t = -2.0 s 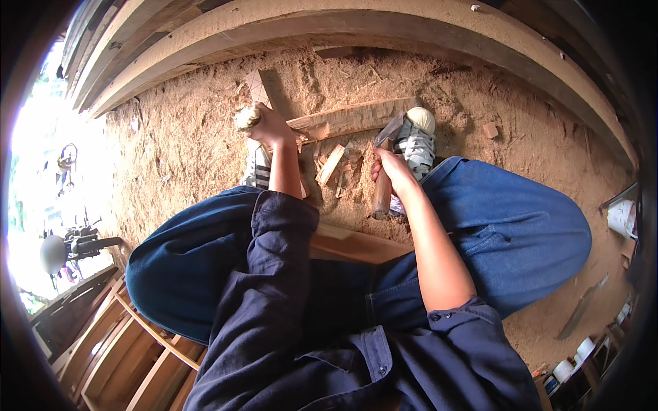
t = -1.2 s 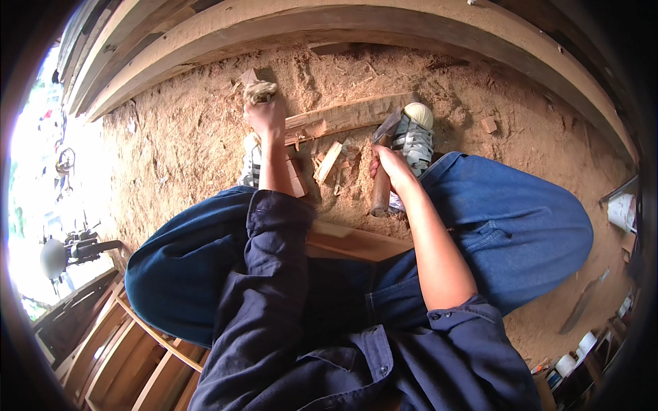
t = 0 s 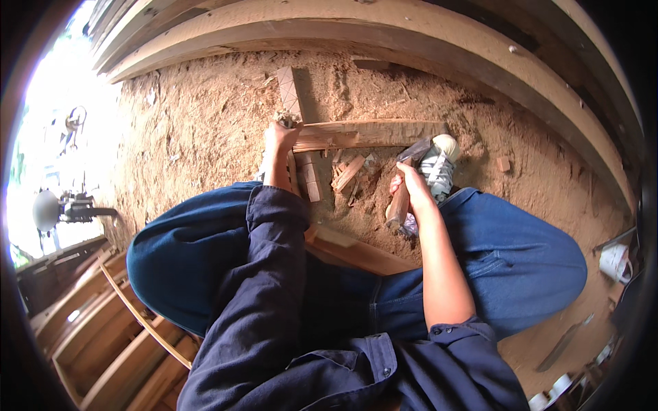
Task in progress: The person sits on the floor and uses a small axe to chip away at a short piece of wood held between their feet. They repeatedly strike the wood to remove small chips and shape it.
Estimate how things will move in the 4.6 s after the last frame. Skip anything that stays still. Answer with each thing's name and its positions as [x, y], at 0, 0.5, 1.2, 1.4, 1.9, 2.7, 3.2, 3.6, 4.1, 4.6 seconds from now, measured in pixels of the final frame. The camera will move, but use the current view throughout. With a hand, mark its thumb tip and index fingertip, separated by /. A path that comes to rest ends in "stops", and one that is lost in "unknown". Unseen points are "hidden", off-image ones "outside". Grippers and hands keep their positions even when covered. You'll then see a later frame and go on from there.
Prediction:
small axe with wooden handle: [404, 183] [408, 182] [406, 182] [400, 180] [403, 179] [405, 182] [400, 181] [401, 181] [408, 184] [394, 198]
chisel with frayed handle end: [283, 130] [289, 119] [263, 101] [270, 99] [291, 109] [282, 125] [269, 114] [292, 129] [294, 111] [296, 114]
left hand: [301, 126]/[287, 131] [306, 115]/[301, 123] [280, 88]/[267, 90] [278, 81]/[266, 85] [293, 93]/[285, 88] [274, 105]/[288, 115] [284, 104]/[272, 104] [308, 127]/[293, 125] [312, 102]/[295, 108] [305, 103]/[296, 105]
right hand: [397, 161]/[400, 173] [400, 168]/[400, 179] [397, 173]/[398, 182] [391, 171]/[393, 180] [392, 172]/[396, 181] [396, 170]/[400, 180] [389, 170]/[393, 178] [390, 169]/[395, 181] [401, 166]/[406, 179] [385, 183]/[386, 192]

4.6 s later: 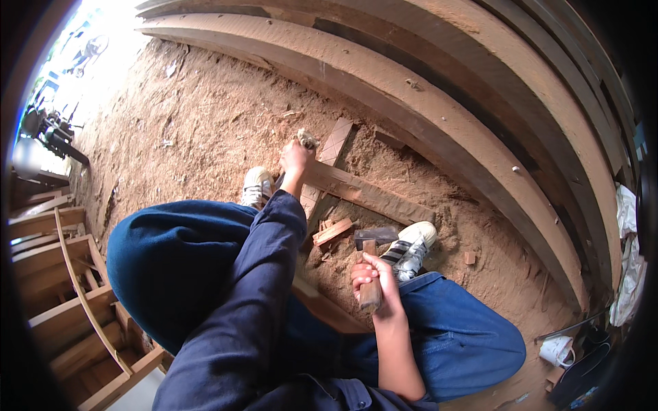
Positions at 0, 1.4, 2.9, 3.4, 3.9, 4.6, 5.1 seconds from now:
small axe with wooden handle: [371, 267] [391, 232] [386, 245] [394, 246] [395, 247] [387, 248] [389, 245]
chisel with frayed handle end: [296, 155] [369, 194] [378, 206] [379, 206] [386, 211] stops
short chipped wooden workpiece: [365, 194] [351, 188] stops
left hand: [309, 148]/[299, 146] [384, 207]/[379, 184] [396, 221]/[399, 209] [395, 222]/[397, 213] [402, 225]/[405, 217] [393, 224]/[396, 216] [396, 224]/[398, 214]
right hand: [367, 252]/[366, 260] [386, 229]/[385, 234] outside outside outside outside outside

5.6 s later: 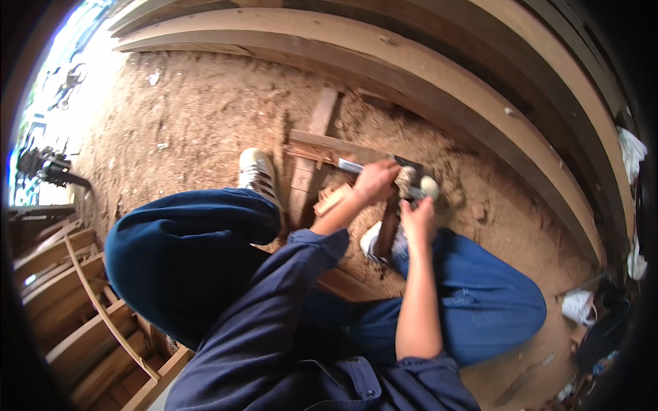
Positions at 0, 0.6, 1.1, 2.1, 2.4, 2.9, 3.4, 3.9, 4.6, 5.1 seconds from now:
small axe with wooden handle: [394, 206] [397, 206] [421, 207] [439, 216] [421, 221] [398, 213] [399, 218] [432, 234] [359, 242] [350, 214]
chisel with frayed handle end: [376, 173] [381, 165] [378, 167] [375, 169] [379, 167] [371, 165] [373, 163] [296, 132] [303, 144] [294, 144]
left hand: [394, 184]/[397, 171] [392, 175]/[399, 160] [393, 178]/[394, 169] [390, 180]/[388, 170] [391, 179]/[390, 169] [387, 176]/[386, 167] [389, 170]/[390, 161] [315, 116]/[313, 115] [316, 133]/[306, 129] [321, 134]/[304, 134]
right hand: [405, 201]/[421, 203] [386, 207]/[402, 211] [408, 206]/[415, 206] [423, 200]/[421, 220] [402, 206]/[401, 222] [389, 204]/[392, 218] [385, 209]/[389, 223] [422, 222]/[425, 238] [343, 225]/[350, 240] [337, 202]/[341, 218]

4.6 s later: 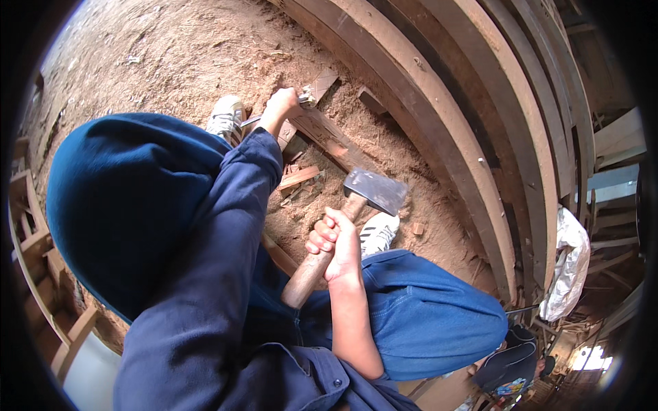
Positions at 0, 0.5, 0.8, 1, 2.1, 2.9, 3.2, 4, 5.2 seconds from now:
small axe with wooden handle: [341, 224] [335, 195] [333, 172] [341, 183] [334, 185] [332, 196] [316, 203] [338, 206] [463, 238]
chisel with frayed handle end: [278, 111] [268, 107] [253, 107] [263, 105] [275, 113] [276, 113] [279, 98] [360, 170] [364, 162]
short chipped wooden workpiece: [337, 145] [341, 142] [340, 144] [351, 148] [344, 161] [345, 161] [345, 154] stops
left hand: [296, 105]/[286, 97] [299, 108]/[280, 101] [283, 107]/[262, 112] [294, 107]/[272, 115] [310, 118]/[294, 125] [301, 124]/[287, 119] [316, 111]/[296, 92] [371, 185]/[369, 176] [379, 171]/[375, 166]
right hand: [329, 204]/[333, 221] [325, 180]/[326, 197] [325, 162]/[325, 176] [338, 168]/[336, 180] [330, 170]/[329, 184] [326, 178]/[325, 191] [312, 189]/[315, 199] [353, 192]/[346, 196] [464, 213]/[457, 227]

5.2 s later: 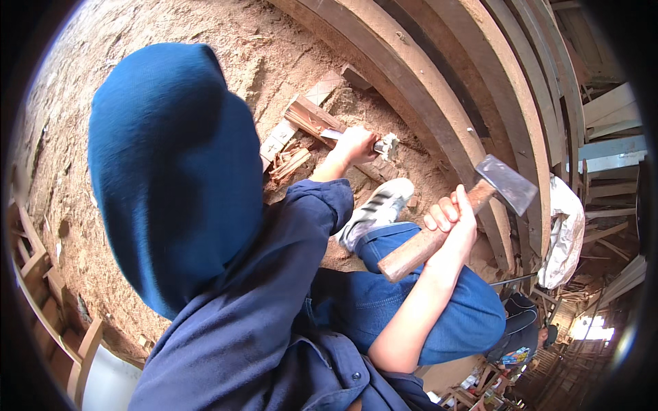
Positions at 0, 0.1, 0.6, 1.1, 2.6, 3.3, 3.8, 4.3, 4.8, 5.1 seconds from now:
small axe with wooden handle: [463, 211] [463, 211] [396, 202] [401, 203] [406, 208] [373, 198] [471, 239] [384, 198] [437, 213] [448, 230]
chisel with frayed handle end: [359, 142] [357, 144] [352, 155] [358, 151] [353, 151] [350, 146] stops
left hand: [374, 150]/[370, 145] [374, 154]/[371, 148] [365, 166]/[367, 162] [371, 163]/[372, 160] [365, 161]/[364, 159] [362, 156]/[361, 152] stops
right hand: [462, 185]/[456, 200] [458, 190]/[452, 201] [386, 191]/[383, 198] [393, 191]/[391, 196] [407, 191]/[400, 203] [369, 184]/[370, 198] [487, 225]/[472, 239] [381, 182]/[382, 196] [439, 196]/[433, 212] [450, 211]/[440, 224]

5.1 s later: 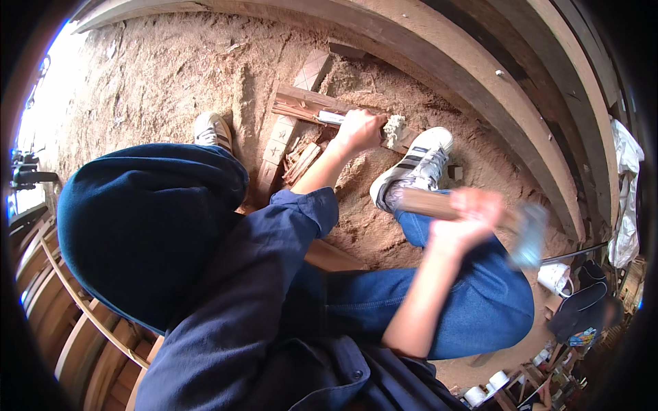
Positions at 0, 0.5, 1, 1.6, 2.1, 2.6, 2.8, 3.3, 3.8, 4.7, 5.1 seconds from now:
small axe with wooden handle: [481, 214] [390, 180] [388, 175] [383, 174] [393, 175] [443, 188] [377, 168] [434, 175] [467, 188] [377, 182] [376, 178]
chisel with frayed handle end: [360, 124] [353, 119] [349, 118] [343, 117] [352, 118] [352, 114] [343, 111] [351, 113] [348, 116] stops
left hand: [374, 131]/[374, 125] [374, 129]/[371, 120] [373, 133]/[368, 121] [371, 136]/[365, 125] [373, 126]/[370, 119] [372, 118]/[371, 113] [360, 114]/[364, 109] [367, 118]/[365, 110] [372, 125]/[373, 118] [365, 136]/[371, 125] [368, 131]/[367, 124]
right hand: [482, 187]/[470, 208] [378, 160]/[383, 175] [377, 159]/[384, 172] [373, 159]/[382, 171] [382, 162]/[389, 176] [447, 162]/[434, 185] [365, 159]/[369, 179] [421, 154]/[414, 169] [483, 169]/[462, 193] [369, 166]/[374, 180] [367, 162]/[371, 176]

